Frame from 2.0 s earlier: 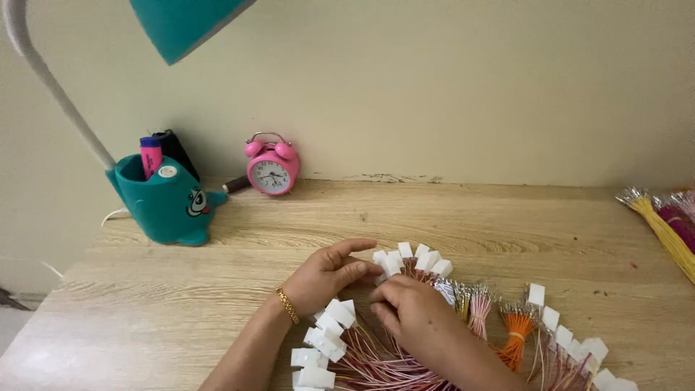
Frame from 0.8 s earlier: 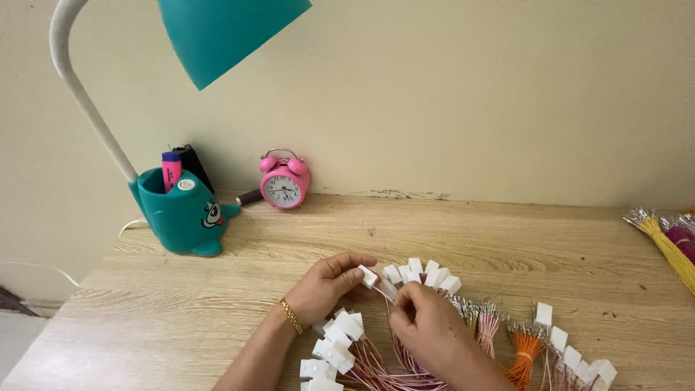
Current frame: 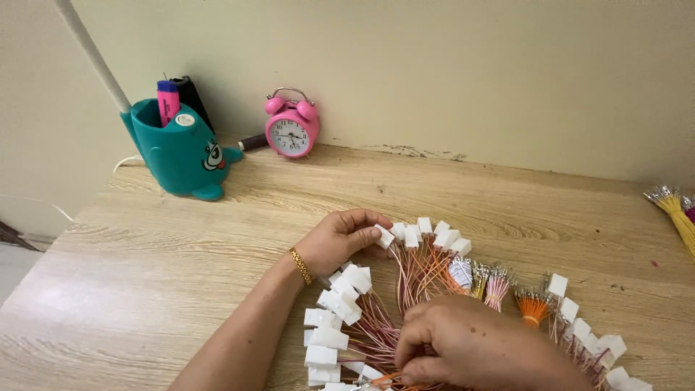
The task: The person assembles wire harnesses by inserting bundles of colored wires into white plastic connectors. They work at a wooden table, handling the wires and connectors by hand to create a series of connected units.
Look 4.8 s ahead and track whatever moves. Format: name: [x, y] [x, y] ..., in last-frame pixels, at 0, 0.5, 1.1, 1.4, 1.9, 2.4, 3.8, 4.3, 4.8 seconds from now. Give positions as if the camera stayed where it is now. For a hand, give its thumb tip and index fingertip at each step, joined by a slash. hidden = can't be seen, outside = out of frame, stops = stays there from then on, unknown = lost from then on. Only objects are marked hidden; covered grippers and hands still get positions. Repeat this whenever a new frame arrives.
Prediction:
orange wire with metal terminal: [395, 376] [393, 346] [398, 267] [401, 258] [401, 255] [403, 244] [404, 256] stops
right hand: [404, 378]/[402, 374] [399, 346]/[399, 350] [406, 269]/[410, 283] [410, 268]/[413, 273] [410, 266]/[410, 271] [408, 254]/[406, 255] [411, 269]/[418, 275] [410, 267]/[417, 273] [406, 264]/[411, 270]

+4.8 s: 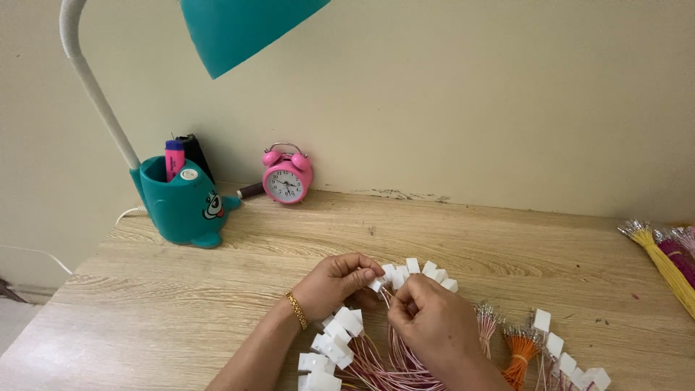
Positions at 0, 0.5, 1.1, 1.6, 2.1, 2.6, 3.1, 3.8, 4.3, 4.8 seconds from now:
left hand: [374, 273]/[380, 275] [375, 276]/[380, 277] [374, 283]/[382, 277] [373, 286]/[381, 277] [374, 287]/[382, 280] [376, 291]/[384, 284] [376, 283]/[384, 274] [373, 281]/[381, 280] [373, 279]/[382, 301] [374, 293]/[384, 291]
right hand: [396, 305]/[400, 311] [397, 299]/[405, 307] [398, 299]/[403, 305] [398, 301]/[400, 305] [401, 304]/[399, 308] [399, 310]/[394, 309] [379, 313]/[370, 301] [368, 323]/[395, 348] [379, 332]/[386, 340] [387, 318]/[394, 334]

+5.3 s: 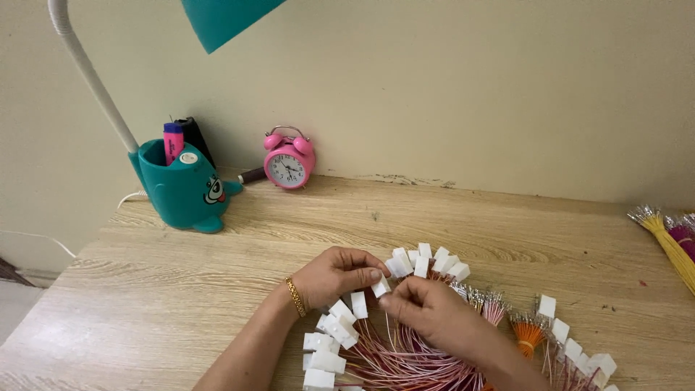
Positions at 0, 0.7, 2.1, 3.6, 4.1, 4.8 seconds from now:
right hand: [383, 301]/[392, 314] [396, 307]/[393, 311] [405, 310]/[408, 320] [403, 299]/[405, 308] [402, 299]/[400, 311] [402, 300]/[404, 303]

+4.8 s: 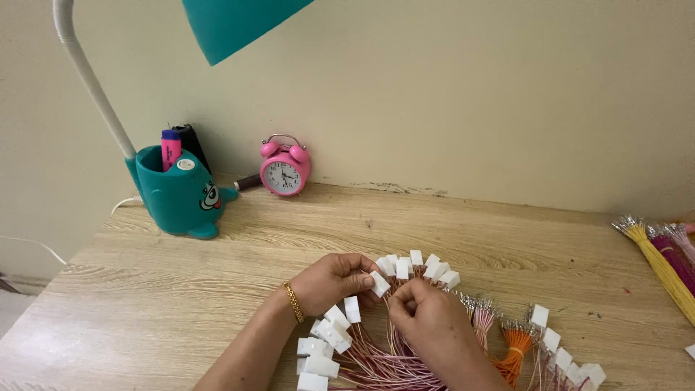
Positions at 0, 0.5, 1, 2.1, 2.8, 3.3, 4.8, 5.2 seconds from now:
white plastic connector with wires: [379, 283] [379, 284] [380, 286] [399, 289] [402, 286] [402, 286] hidden hidden
right hand: [395, 306]/[397, 310] [395, 302]/[394, 311] [389, 304]/[387, 315] [376, 323]/[380, 329] [369, 330]/[382, 339] [367, 328]/[371, 330] outside outside

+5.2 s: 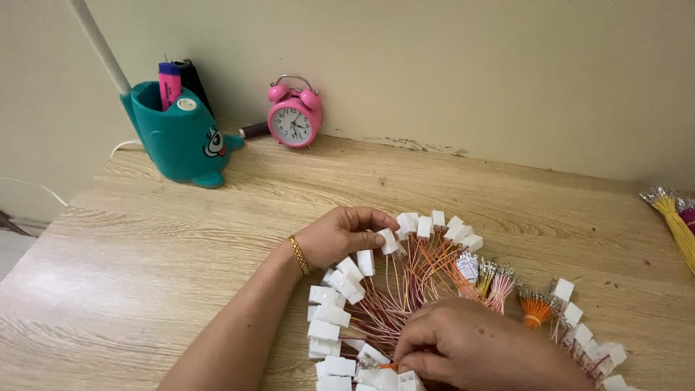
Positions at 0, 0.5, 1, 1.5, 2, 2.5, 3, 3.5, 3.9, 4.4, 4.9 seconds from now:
orange wire with metal terminal: [395, 366] [404, 333] [414, 342] [403, 269] [409, 263] [408, 261] stops
right hand: [401, 368]/[398, 367] [407, 332]/[416, 337] [424, 343]/[419, 346] [406, 275]/[410, 293] [413, 268]/[421, 287] [416, 274]/[418, 284] [415, 269]/[419, 282] [411, 268]/[414, 278] [408, 269]/[411, 282] [410, 268]/[409, 279] [410, 268]/[417, 277]

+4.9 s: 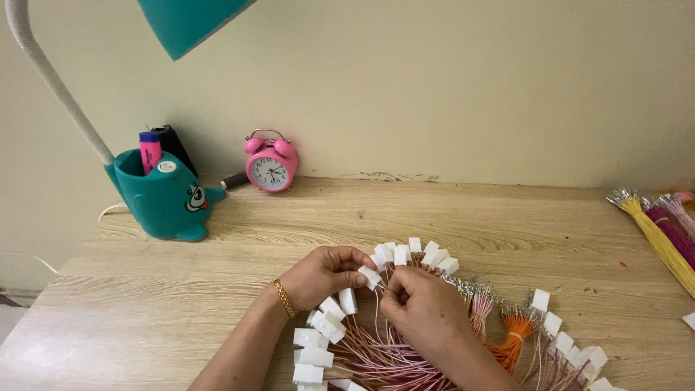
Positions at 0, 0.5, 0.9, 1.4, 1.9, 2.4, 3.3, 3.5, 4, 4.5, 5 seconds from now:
white plastic connector with wires: hidden hidden hidden hidden hidden hidden hidden hidden [358, 288] [362, 281] [369, 277]
right hand: [390, 298]/[397, 306] [390, 297]/[391, 311] [389, 294]/[389, 307] [389, 299]/[389, 311] [389, 297]/[387, 306] [384, 290]/[389, 304] [364, 330]/[375, 328] [364, 326]/[376, 330] [380, 317]/[388, 328] [379, 311]/[379, 321] [370, 306]/[373, 320]

